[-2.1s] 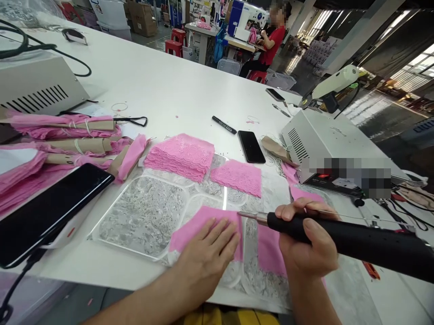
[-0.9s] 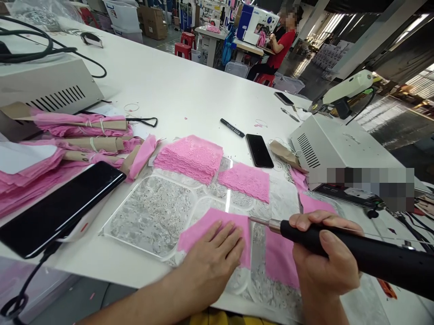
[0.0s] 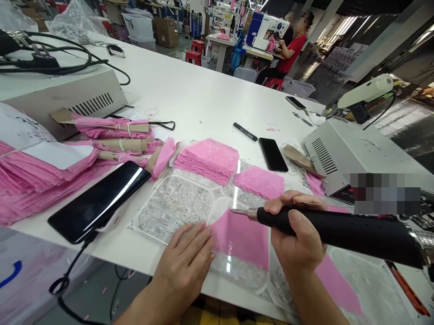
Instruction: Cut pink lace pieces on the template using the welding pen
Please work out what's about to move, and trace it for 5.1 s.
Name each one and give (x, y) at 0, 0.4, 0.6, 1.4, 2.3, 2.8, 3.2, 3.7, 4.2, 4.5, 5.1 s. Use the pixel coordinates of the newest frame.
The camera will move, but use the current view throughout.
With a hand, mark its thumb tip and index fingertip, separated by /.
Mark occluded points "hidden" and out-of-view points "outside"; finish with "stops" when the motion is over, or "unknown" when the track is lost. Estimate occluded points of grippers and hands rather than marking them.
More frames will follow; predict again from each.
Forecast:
black welding pen: (339, 230) (327, 227) (327, 229) (309, 235) (369, 240) (358, 235) (378, 244) (410, 257) (422, 275) (419, 273) outside
left hand: (209, 250)/(218, 241) (203, 252)/(214, 245) (201, 255)/(214, 247) (198, 262)/(210, 250) (197, 258)/(210, 251) (196, 257)/(210, 250) (197, 257)/(211, 249) (197, 254)/(213, 248) stops
right hand: (289, 211)/(295, 204) (282, 209)/(289, 206) (283, 212)/(289, 206) (279, 223)/(282, 215) (315, 218)/(321, 212) (308, 216)/(314, 212) (327, 225)/(332, 218) (348, 233)/(352, 226) (362, 250)/(365, 239) (358, 247)/(362, 239) (375, 270)/(374, 257)

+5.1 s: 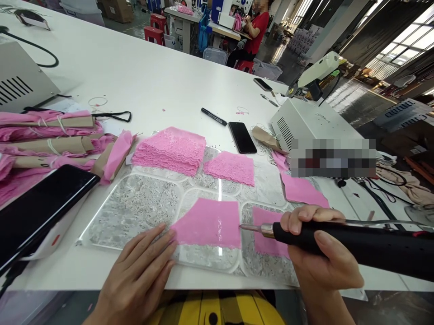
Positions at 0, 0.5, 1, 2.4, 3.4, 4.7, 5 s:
black welding pen: (359, 245) (388, 246) (388, 231) outside (422, 250) (383, 233) (378, 233)
left hand: (166, 256)/(183, 246) (173, 260)/(189, 251) (264, 266)/(266, 244) (299, 264)/(299, 237) (302, 270)/(298, 241) (304, 271)/(299, 257) (309, 278)/(295, 267)
right hand: (319, 233)/(318, 222) (344, 231)/(346, 220) (337, 216)/(344, 207) (404, 249)/(412, 240) (383, 231)/(390, 224) (342, 222)/(345, 214) (339, 224)/(341, 215)

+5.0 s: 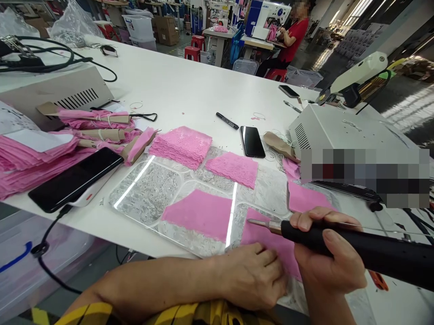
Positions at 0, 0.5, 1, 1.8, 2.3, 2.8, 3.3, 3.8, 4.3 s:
black welding pen: (366, 249) (367, 254) (391, 261) (409, 263) outside outside outside outside outside
left hand: (289, 290)/(279, 277) (290, 301)/(279, 287) (287, 298)/(275, 281) (288, 289)/(285, 262) unknown
right hand: (324, 233)/(328, 224) (330, 239)/(332, 231) (341, 241)/(341, 232) (342, 231)/(353, 225) unknown

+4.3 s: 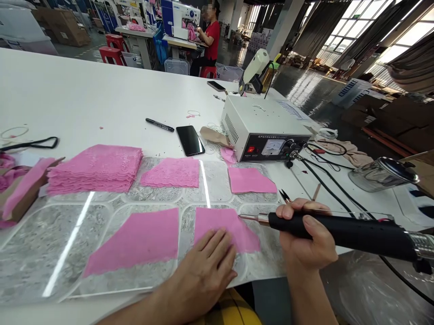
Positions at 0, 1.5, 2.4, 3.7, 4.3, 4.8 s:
black welding pen: (346, 232) (395, 275) (361, 251) (292, 205) (330, 238) (279, 219)
pink lace piece with fabric layer: (226, 227) (226, 227) (226, 227) hidden (214, 220) (160, 227)
right hand: (304, 219)/(306, 211) (350, 253)/(350, 242) (325, 238)/(327, 229) (314, 216)/(323, 212) (325, 251)/(308, 230) (227, 274)/(224, 256)

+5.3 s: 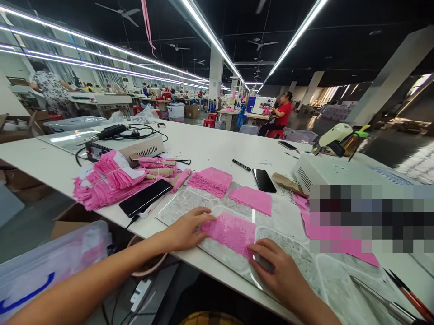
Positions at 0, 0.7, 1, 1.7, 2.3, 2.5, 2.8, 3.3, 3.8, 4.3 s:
pink lace piece with fabric layer: (229, 233) (230, 177) (210, 176) hidden hidden hidden hidden hidden hidden hidden
pink lace piece with fabric layer: (229, 231) (230, 176) (211, 174) stops
pink lace piece: hidden hidden hidden (250, 196) (251, 196) (249, 196) (228, 220) (223, 226) stops
left hand: (205, 233)/(214, 224) (214, 167)/(215, 163) (202, 165)/(203, 160) (239, 197)/(240, 192) (241, 197)/(241, 191) (230, 199)/(232, 197) (207, 218)/(208, 220) (224, 205)/(230, 206) (224, 203)/(231, 204) (226, 202)/(234, 201)
right hand: (253, 257)/(245, 250) (246, 171)/(247, 177) (226, 172)/(228, 171) (260, 203)/(258, 207) (265, 202)/(260, 203) (263, 208)/(255, 207) (245, 233)/(238, 238) (236, 199)/(238, 199) (235, 199)/(237, 199) (238, 196)/(238, 197)

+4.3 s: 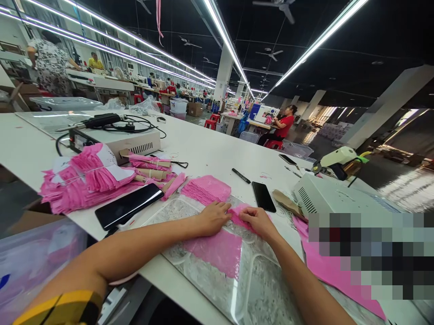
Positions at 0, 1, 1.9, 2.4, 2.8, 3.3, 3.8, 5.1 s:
pink lace piece: (244, 217) (257, 216) (331, 315) outside stops
plain pink fabric piece: (340, 274) (340, 274) (340, 274) (340, 274) (347, 271) (346, 271) (346, 272) (319, 298)
left hand: (223, 219)/(231, 218) (236, 222)/(234, 219) (264, 282)/(263, 283) (269, 238)/(269, 241) (318, 266)/(315, 257) (317, 265)/(315, 257) (320, 263)/(316, 256) (284, 288)/(282, 298)
right hand: (236, 213)/(236, 214) (269, 200)/(265, 201) outside (330, 294)/(324, 295) (337, 298)/(328, 298) (341, 298)/(330, 297) (345, 295)/(331, 285) outside/(344, 320)

